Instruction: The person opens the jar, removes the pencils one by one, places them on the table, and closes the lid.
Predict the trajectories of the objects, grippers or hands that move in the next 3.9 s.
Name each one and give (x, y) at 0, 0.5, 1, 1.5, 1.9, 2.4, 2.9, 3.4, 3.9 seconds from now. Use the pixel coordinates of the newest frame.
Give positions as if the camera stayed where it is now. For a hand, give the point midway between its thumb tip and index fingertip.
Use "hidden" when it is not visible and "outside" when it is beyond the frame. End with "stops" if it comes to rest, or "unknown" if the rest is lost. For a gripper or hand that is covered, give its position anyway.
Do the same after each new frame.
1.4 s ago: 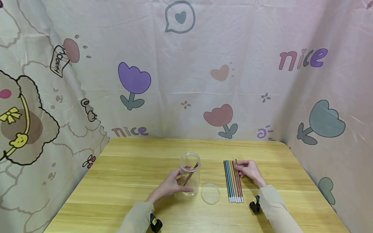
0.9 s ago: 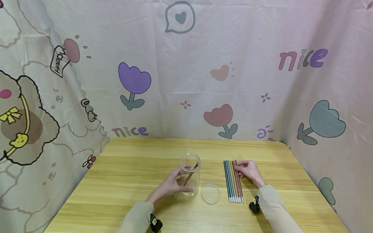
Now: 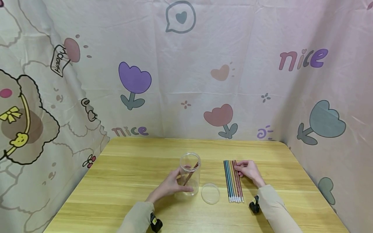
right hand: (233, 169) (233, 169) (234, 166) (232, 160) (228, 156) (218, 153) (206, 156) (198, 161) (194, 162)

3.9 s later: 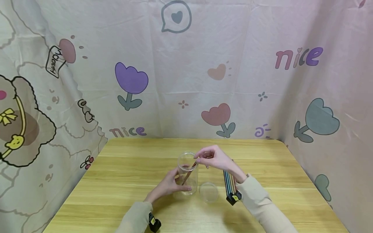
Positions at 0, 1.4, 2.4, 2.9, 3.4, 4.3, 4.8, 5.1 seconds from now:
red pencil: (188, 174) (186, 170) (194, 164) (196, 162) (197, 160) (202, 158) (210, 155) (220, 155)
right hand: (192, 162) (184, 157) (193, 144) (198, 141) (202, 140) (214, 142) (225, 146) (234, 149)

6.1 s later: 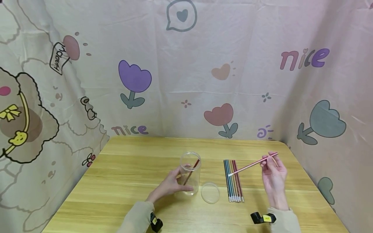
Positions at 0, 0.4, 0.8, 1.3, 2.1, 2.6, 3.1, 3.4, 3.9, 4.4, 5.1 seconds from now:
red pencil: (253, 164) (256, 175) (253, 176) (250, 177) (248, 178) (246, 179) (245, 179) (244, 179) (242, 179) stops
right hand: (267, 156) (262, 157) (254, 157) (246, 158) (242, 161) (241, 162) (241, 162) (239, 163) (237, 163) (236, 165) (235, 166)

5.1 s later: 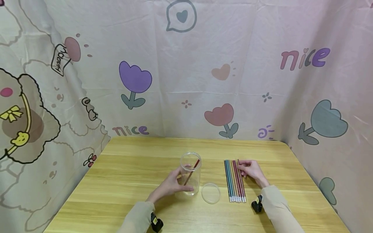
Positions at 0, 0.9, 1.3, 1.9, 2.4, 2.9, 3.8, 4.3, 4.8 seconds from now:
red pencil: (241, 181) (240, 181) (241, 181) (238, 166) stops
right hand: (236, 166) (236, 168) (236, 167) (236, 166) (235, 161) (229, 156) (212, 153) (202, 156) (196, 158)

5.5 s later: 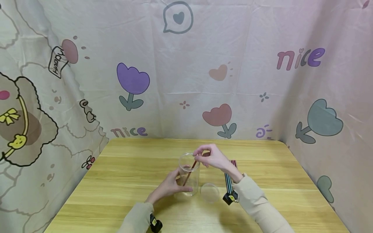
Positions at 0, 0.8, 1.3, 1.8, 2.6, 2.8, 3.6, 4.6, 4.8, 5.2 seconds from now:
red pencil: (190, 172) (188, 171) (186, 172) (192, 170) (197, 162) (197, 161) (202, 155) (209, 150) (214, 148) (223, 144)
right hand: (191, 159) (188, 157) (185, 158) (187, 152) (200, 140) (200, 140) (211, 138) (225, 133) (229, 133) (236, 131)

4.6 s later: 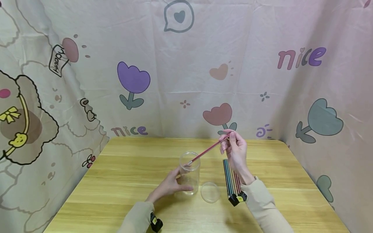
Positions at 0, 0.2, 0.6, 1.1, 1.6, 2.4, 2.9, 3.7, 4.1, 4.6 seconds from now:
red pencil: (209, 150) (214, 147) (223, 143) (235, 147) (239, 153) (242, 161) (242, 166) (244, 172) (244, 175) (244, 176)
right hand: (226, 133) (229, 132) (237, 130) (245, 130) (240, 135) (238, 139) (237, 144) (237, 152) (237, 155) (237, 156)

